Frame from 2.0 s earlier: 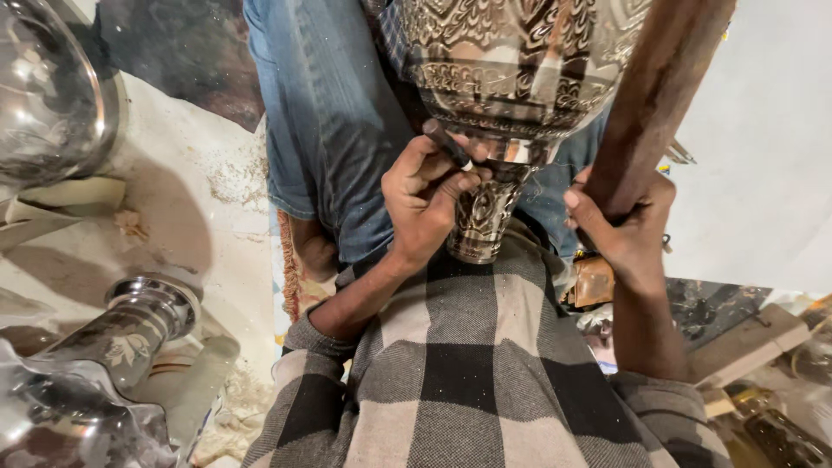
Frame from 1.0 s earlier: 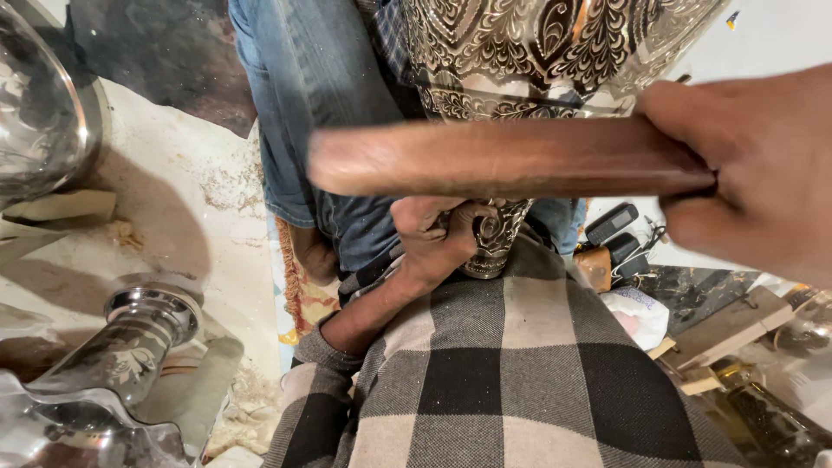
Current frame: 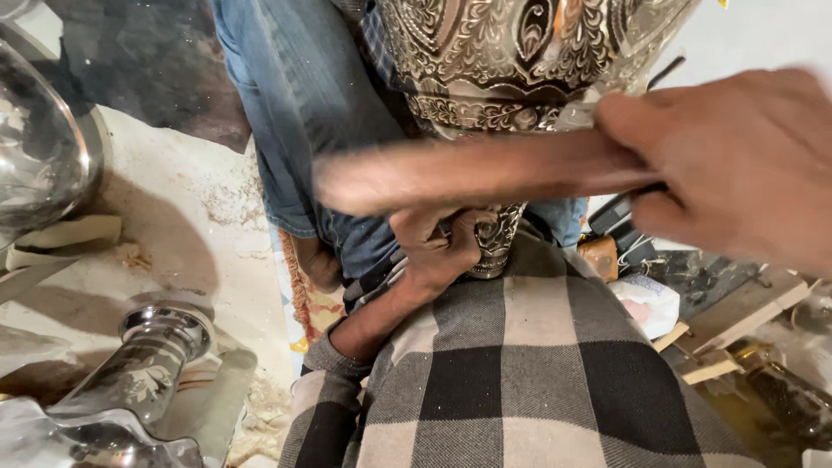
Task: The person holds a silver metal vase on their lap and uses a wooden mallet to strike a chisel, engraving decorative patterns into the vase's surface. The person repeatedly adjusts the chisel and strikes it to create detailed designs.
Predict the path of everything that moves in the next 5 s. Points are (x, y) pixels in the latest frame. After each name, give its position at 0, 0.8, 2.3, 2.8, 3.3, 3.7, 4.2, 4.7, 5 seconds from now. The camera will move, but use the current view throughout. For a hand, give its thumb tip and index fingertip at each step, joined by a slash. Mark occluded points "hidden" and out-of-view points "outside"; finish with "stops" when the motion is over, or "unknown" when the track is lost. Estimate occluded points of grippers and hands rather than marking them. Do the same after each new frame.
wooden mallet stick: (501, 169) (515, 176) (577, 157) (576, 195) (629, 186) (574, 219) (603, 198) (580, 162) (686, 153)
small metal chisel: hidden hidden (533, 207) (537, 214) (541, 221) (530, 208) (516, 191) (527, 203) (530, 206)
large engraved silver vase: (514, 72) (512, 74) (518, 76) (515, 83) (516, 86) (514, 86) (525, 85) (518, 81) (521, 78)
left hand: (473, 204)/(482, 198) (464, 218)/(483, 207) (483, 231)/(523, 198) (481, 232)/(530, 207) (495, 225)/(534, 203) (493, 242)/(516, 223) (481, 209)/(508, 186) (476, 201)/(521, 182) (476, 206)/(525, 187)
right hand: (660, 197)/(645, 153) (672, 212)/(660, 163) (645, 217)/(647, 196) (627, 240)/(638, 221) (623, 237)/(631, 226) (630, 254)/(627, 229) (605, 243)/(618, 233) (586, 229)/(616, 215) (629, 232)/(644, 211)

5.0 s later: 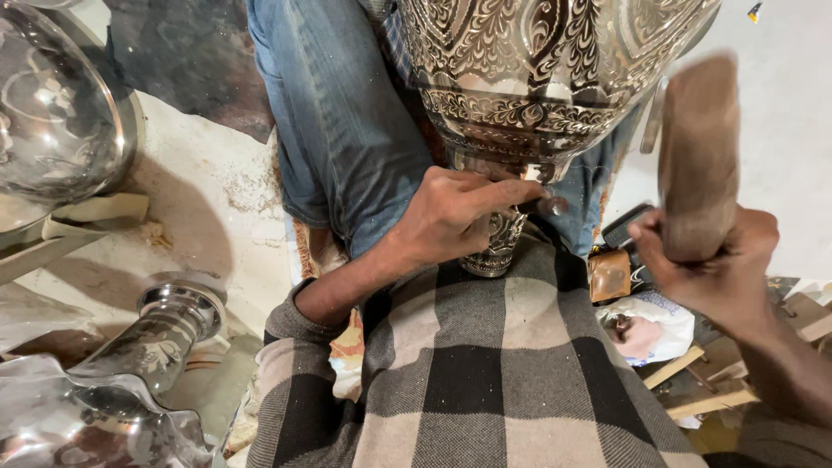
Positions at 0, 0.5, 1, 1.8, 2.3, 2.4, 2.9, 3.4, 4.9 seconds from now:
wooden mallet stick: (699, 162) (592, 191) (639, 199) (557, 181) (590, 150) (551, 168) (535, 162) (511, 137) (497, 187)
small metal chisel: (536, 205) (533, 206) (531, 206) (520, 201) (514, 199) (509, 199) (493, 201) (476, 202) hidden
left hand: (482, 203)/(531, 186) (488, 218)/(523, 205) (486, 221)/(527, 190) (477, 224)/(503, 206) (467, 215)/(500, 192) (465, 208)/(489, 187) (467, 206)/(481, 191) (467, 211)/(479, 193) (472, 220)/(478, 206)
right hand: (637, 240)/(653, 219) (646, 241)/(656, 218) (640, 239)/(649, 213) (650, 235)/(656, 204) (614, 218)/(619, 180) (641, 219)/(648, 182) (660, 218)/(654, 174) (672, 203)/(661, 154) (612, 231)/(610, 181)

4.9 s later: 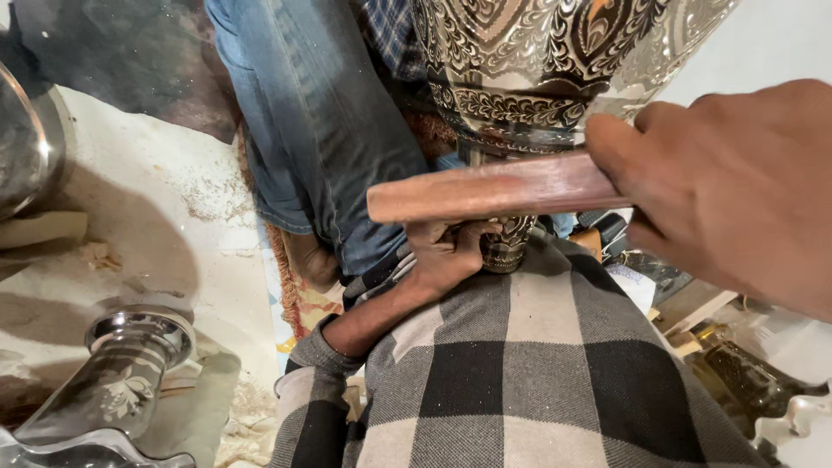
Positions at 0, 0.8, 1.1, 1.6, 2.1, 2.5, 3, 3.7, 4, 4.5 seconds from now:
wooden mallet stick: (520, 186) (522, 174) (641, 112) (569, 186) (679, 165) (606, 189) (584, 185) (552, 202) (557, 198) (581, 186)
small metal chisel: hidden hidden (506, 206) (527, 221) (528, 218) hidden hidden hidden hidden hidden
large engraved silver vase: (536, 75) (530, 77) (534, 82) (524, 91) (534, 87) (523, 79) (521, 80) (507, 81) (490, 70) (511, 71)
left hand: (479, 217)/(487, 202) (479, 209)/(489, 204) (520, 234)/(518, 199) (502, 223)/(530, 206) (514, 217)/(531, 207) (511, 217)/(523, 208) (504, 223)/(520, 219) (490, 229)/(506, 221) (479, 227)/(487, 236) (497, 225)/(522, 209)
right hand: (643, 226)/(639, 177) (669, 202)/(651, 154) (605, 186)/(621, 175) (598, 219)/(612, 198) (690, 215)/(688, 194) (679, 221)/(687, 187) (663, 213)/(663, 177) (627, 206)/(631, 192) (620, 216)/(628, 193) (615, 192)/(627, 183)

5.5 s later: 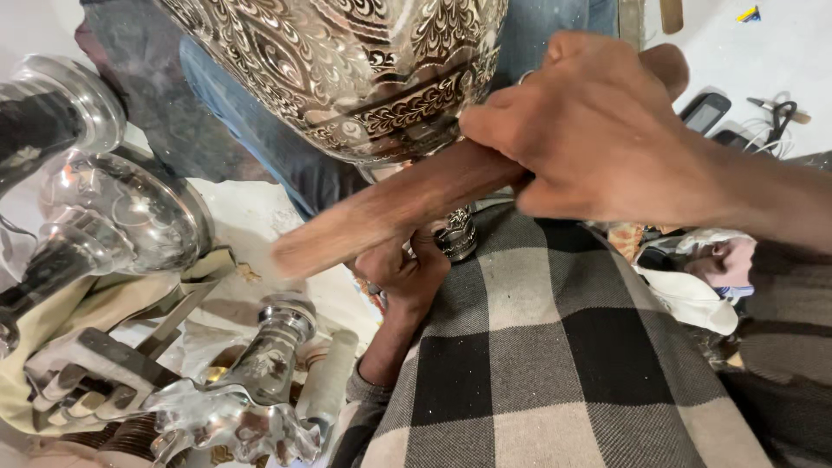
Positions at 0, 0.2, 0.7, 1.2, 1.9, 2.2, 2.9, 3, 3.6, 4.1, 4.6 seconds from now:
wooden mallet stick: (462, 175) (472, 162) (477, 154) (519, 70) (553, 177) (570, 210) (573, 213) (595, 207) (636, 222) (605, 226) (604, 229)
small metal chisel: hidden hidden hidden (393, 199) (467, 217) (459, 221) (460, 223) (467, 218) (470, 225) (481, 227) (491, 229)
large engraved silver vase: (370, 72) (367, 73) (365, 74) (372, 74) (378, 90) (381, 88) (379, 91) (377, 86) (378, 88) (379, 87) (378, 82)
left hand: (420, 213)/(419, 201) (419, 218)/(421, 210) (424, 212)/(422, 208) (426, 221)/(410, 191) (419, 234)/(464, 202) (422, 232)/(463, 200) (418, 236)/(465, 199) (421, 235)/(466, 200) (427, 235)/(469, 205) (426, 232)/(474, 208) (432, 228)/(487, 205)
right hand: (539, 173)/(521, 147) (531, 169)/(526, 143) (560, 153)/(558, 128) (515, 150)/(531, 148) (569, 223)/(589, 193) (624, 232)/(620, 204) (622, 245)/(628, 213) (618, 244)/(623, 224) (607, 243)/(615, 227) (608, 246)/(615, 226) (612, 250)/(628, 229)

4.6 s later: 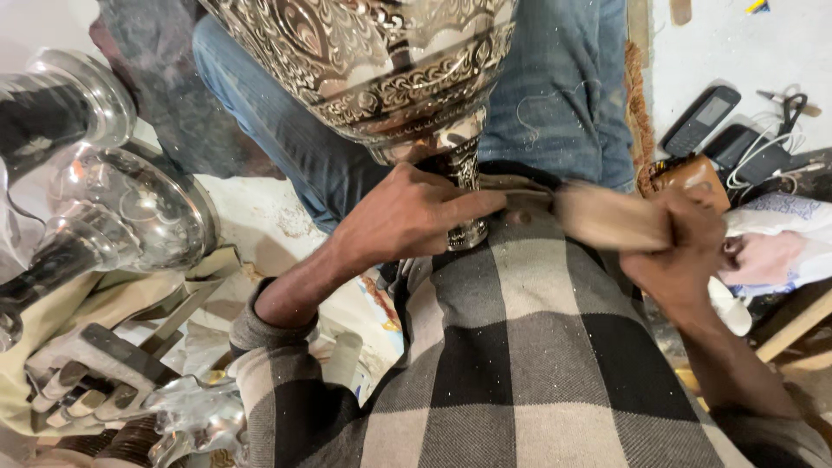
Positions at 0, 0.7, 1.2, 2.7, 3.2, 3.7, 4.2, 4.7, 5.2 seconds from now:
wooden mallet stick: (618, 218) (686, 167) (619, 186) (557, 103) (566, 117) (550, 117) (512, 136) (518, 136) (509, 152)
small metal chisel: (504, 214) (499, 192) (495, 197) (445, 191) (444, 187) (448, 187) hidden hidden hidden
left hand: (444, 215)/(500, 190) (441, 215)/(492, 173) (440, 220)/(493, 180) (434, 189)/(437, 178) (438, 188)/(438, 178) (424, 196)/(437, 181) (423, 204)/(442, 185) (426, 200)/(438, 184) (425, 204)/(448, 188)
right hand: (626, 240)/(642, 218) (626, 201)/(637, 200) (622, 219)/(618, 192) (636, 167)/(627, 128) (688, 152)/(682, 114) (613, 164)/(617, 128) (593, 168)/(594, 141) (591, 145)/(579, 116) (583, 165)/(590, 137)

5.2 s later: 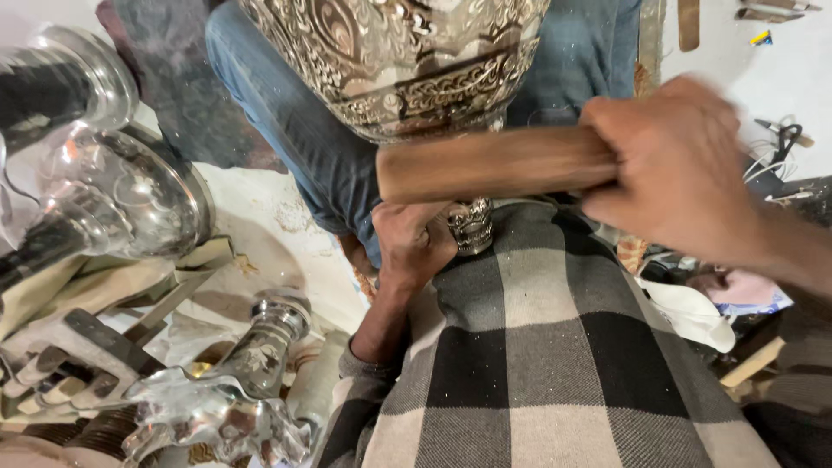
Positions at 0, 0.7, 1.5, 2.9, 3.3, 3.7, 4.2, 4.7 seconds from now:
wooden mallet stick: (520, 161) (477, 134) (559, 103) (438, 175) (447, 235) (542, 209) (541, 199) (458, 258)
small metal chisel: hidden (455, 191) (384, 186) (425, 213) hidden hidden hidden hidden
left hand: (432, 207)/(457, 193) (443, 199)/(439, 183) (402, 194)/(403, 188) (436, 204)/(438, 205) (442, 217)/(440, 217) (443, 215)/(441, 222) (435, 220)/(435, 239) (454, 216)/(432, 214)
right hand: (591, 179)/(601, 152) (578, 138)/(566, 102) (583, 174)/(585, 160) (570, 183)/(541, 135) (582, 201)/(558, 163) (600, 228)/(603, 187) (621, 184)/(645, 176) (579, 215)/(569, 177)

